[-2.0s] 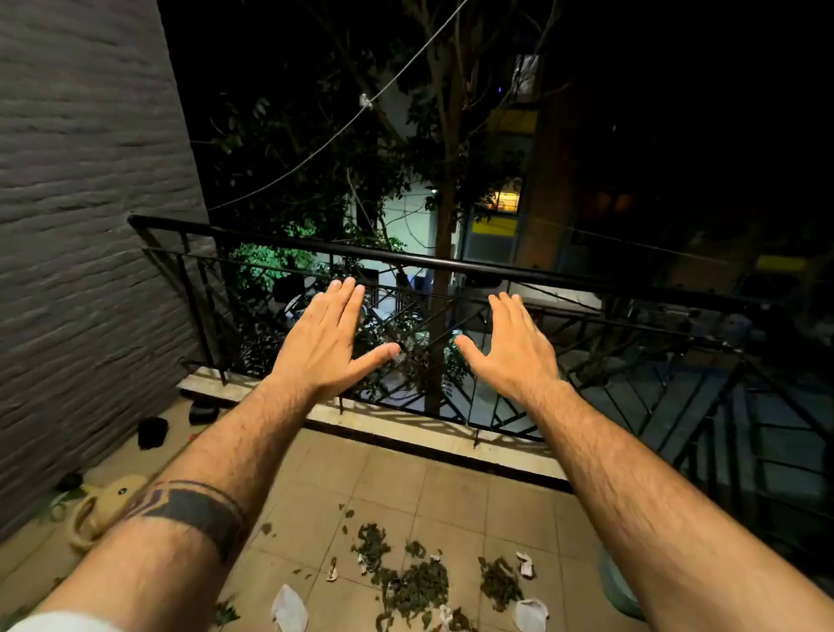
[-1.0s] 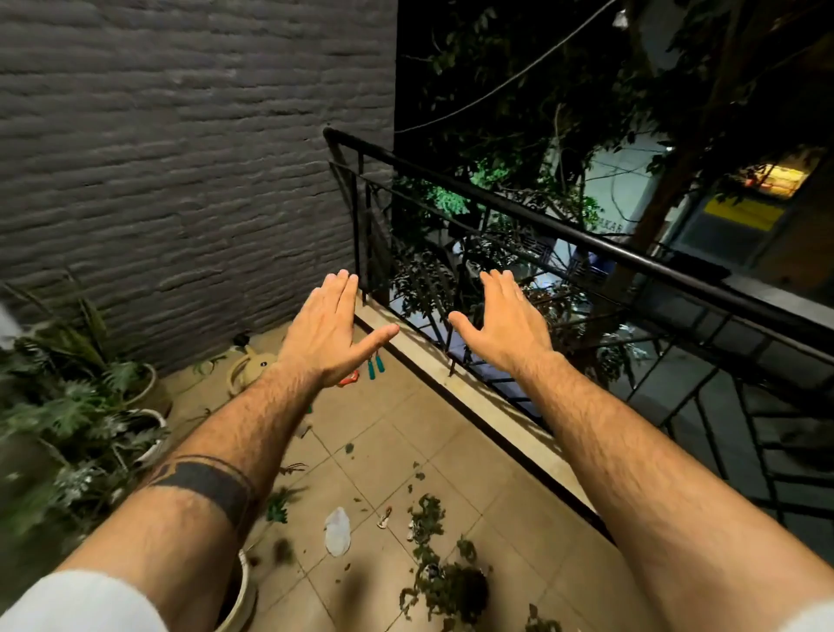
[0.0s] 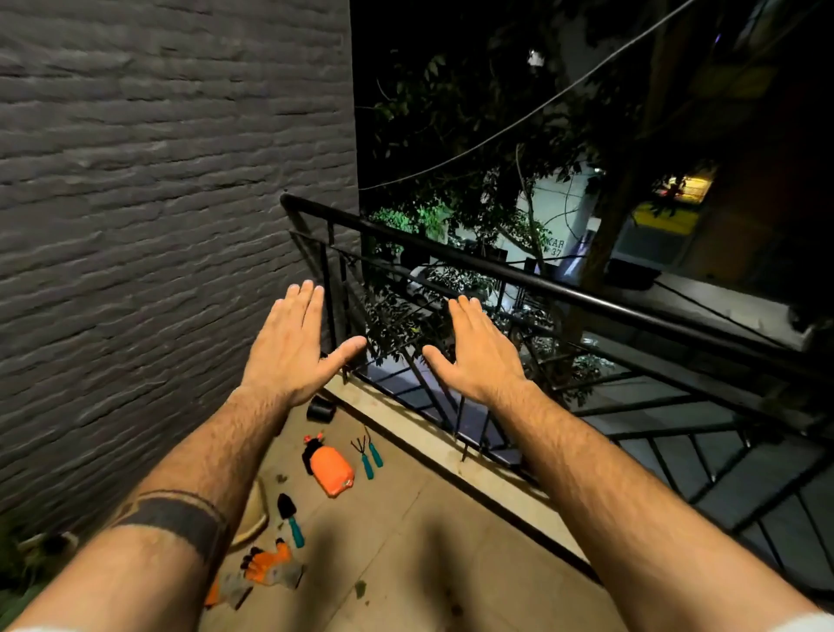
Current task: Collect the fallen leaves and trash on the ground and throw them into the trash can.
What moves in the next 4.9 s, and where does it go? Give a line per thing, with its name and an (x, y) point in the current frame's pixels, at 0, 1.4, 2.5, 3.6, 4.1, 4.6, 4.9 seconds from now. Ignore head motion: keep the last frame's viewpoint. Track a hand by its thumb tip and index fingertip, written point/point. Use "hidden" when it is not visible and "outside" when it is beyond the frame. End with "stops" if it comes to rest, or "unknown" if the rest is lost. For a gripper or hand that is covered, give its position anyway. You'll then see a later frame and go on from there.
left hand: (359, 337)/(315, 286) (569, 319)/(599, 285) (658, 472)/(767, 481) (649, 607)/(750, 610) outside outside outside
right hand: (428, 343)/(457, 296) (608, 361)/(680, 361) (669, 583)/outside outside outside outside outside

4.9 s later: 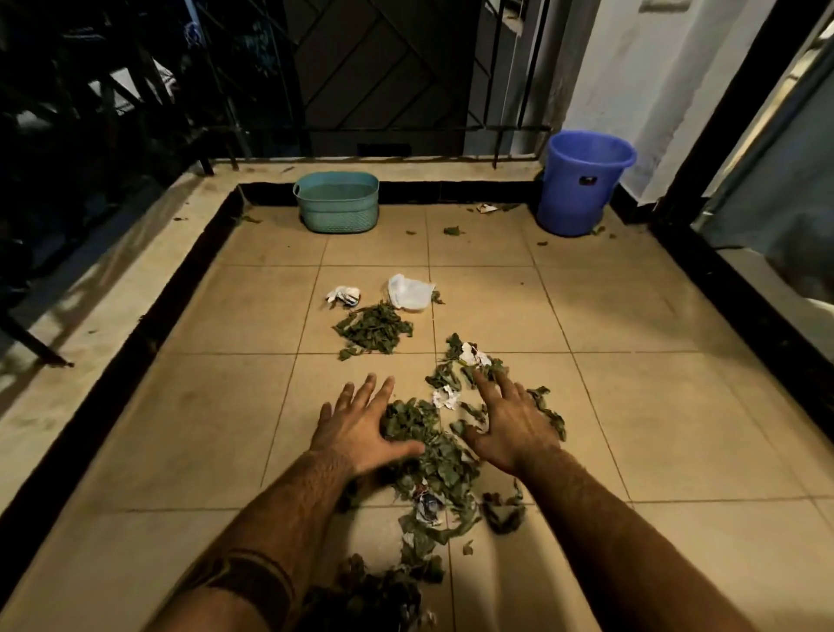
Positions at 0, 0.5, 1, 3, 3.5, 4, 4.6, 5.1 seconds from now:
bunch of leaves with a colorful wrapper: (369, 599) (369, 599) outside (439, 524) (439, 524) (443, 513) (450, 485) (448, 492)
bunch of leaves with a dark wrapper: (431, 499) (431, 499) (431, 499) (370, 493) (372, 474) (368, 477) (374, 479) (384, 475)
left hand: (428, 452)/(389, 377) (391, 562)/(376, 492) outside/(378, 562) (352, 617)/(381, 525) (353, 488)/(360, 452) (324, 515)/(324, 450) (399, 557)/(401, 515) (394, 523)/(361, 467)
right hand: (461, 433)/(479, 369) (428, 571)/(443, 511) (401, 597)/(427, 503) outside unknown

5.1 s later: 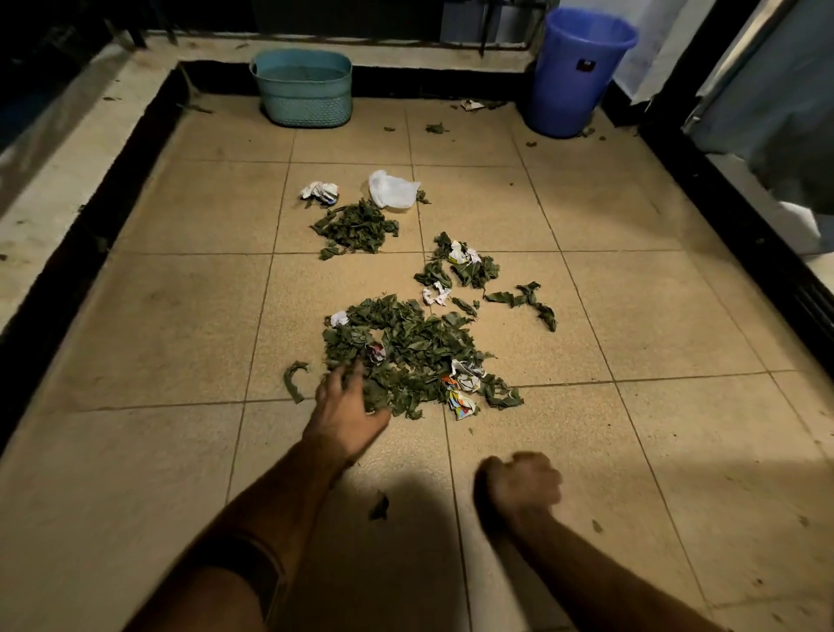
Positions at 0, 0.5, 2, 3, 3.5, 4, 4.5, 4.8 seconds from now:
bunch of leaves with a colorful wrapper: (446, 375) (430, 362) (428, 392) (473, 293) hidden hidden hidden hidden
bunch of leaves with a dark wrapper: (380, 361) (376, 362) (393, 381) (381, 272) hidden hidden hidden hidden
small pile of green leaves: (390, 323) (388, 321) (389, 303) stops
left hand: (393, 404)/(356, 356) (384, 406)/(355, 312) (381, 397)/(390, 358) (342, 259)/(379, 217) unknown
right hand: (492, 458)/(521, 465) (438, 389)/(462, 320) (432, 412)/(424, 356) (524, 286)/(491, 244) unknown

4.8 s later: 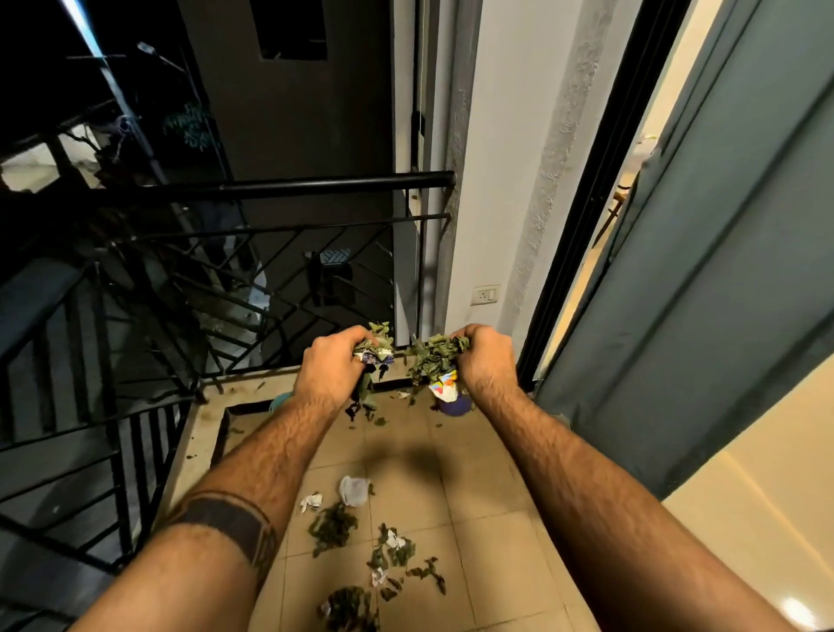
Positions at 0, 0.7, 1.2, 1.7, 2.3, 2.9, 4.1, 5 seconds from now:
bunch of leaves with a colorful wrapper: (435, 366) (520, 267) (534, 244) (517, 268) (477, 338) (464, 367) (461, 383) (461, 383)
bunch of leaves with a dark wrapper: (371, 358) (456, 270) (491, 245) (479, 265) (456, 333) (448, 363) (451, 385) (451, 385)
left hand: (358, 362)/(377, 342) (449, 272)/(461, 259) (485, 247)/(492, 237) (478, 270)/(482, 262) (453, 336)/(457, 329) (445, 368)/(448, 360) (459, 364)/(451, 344) (462, 233)/(440, 206)
right hand: (471, 356)/(453, 343) (547, 258)/(531, 249) (556, 233)/(544, 229) (532, 262)/(523, 257) (488, 335)/(481, 329) (475, 363)/(470, 358) (461, 364)/(466, 347) (479, 226)/(489, 207)

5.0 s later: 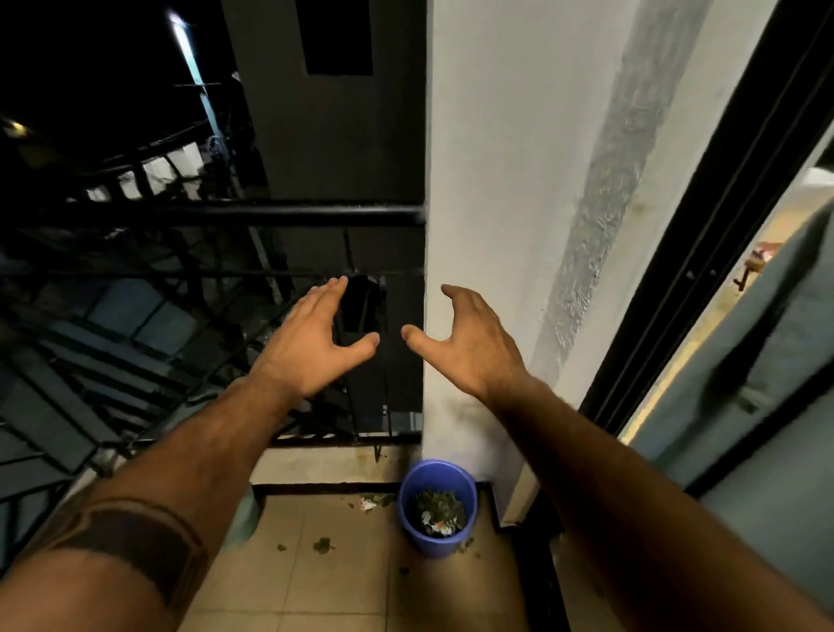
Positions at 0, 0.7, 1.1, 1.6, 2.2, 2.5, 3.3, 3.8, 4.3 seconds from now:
left hand: (375, 332)/(340, 270) outside unknown
right hand: (405, 323)/(446, 278) outside unknown

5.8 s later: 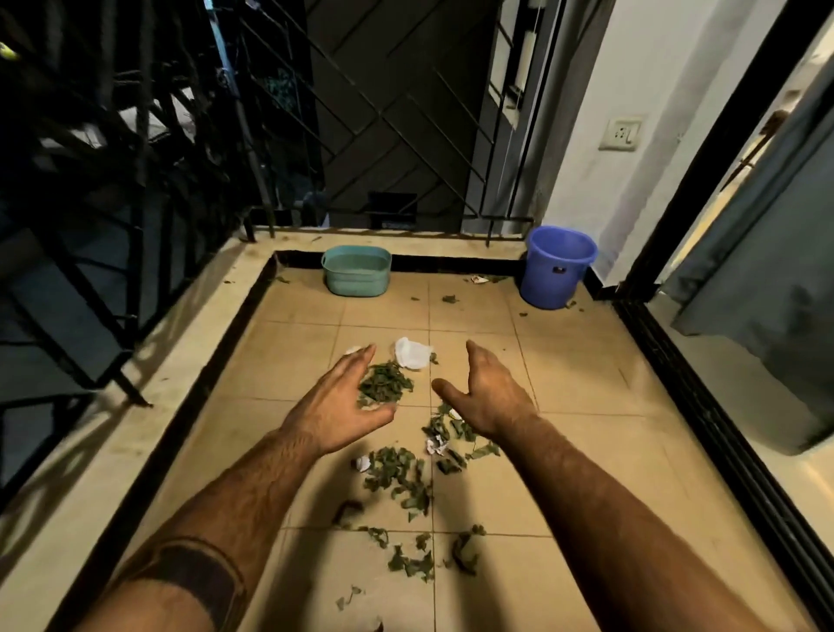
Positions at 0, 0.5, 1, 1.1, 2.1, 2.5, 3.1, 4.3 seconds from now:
small pile of green leaves: (396, 474) (396, 474) (396, 474) (396, 474) (410, 489) (406, 493) (410, 499) (410, 499)
small white crumpled paper ball: (364, 463) (364, 463) (364, 463) (364, 463) (374, 503) (372, 505) (382, 516) (382, 516)
left hand: (397, 402)/(370, 341) (420, 498)/(390, 432) (384, 549)/(355, 491) (378, 540)/(362, 494) (386, 490)/(390, 467) (373, 498)/(374, 476) (378, 556)/(364, 533) (355, 595)/(357, 575)
right hand: (437, 377)/(474, 335) (437, 470)/(459, 428) (442, 569)/(464, 536) (440, 568)/(458, 535) unknown

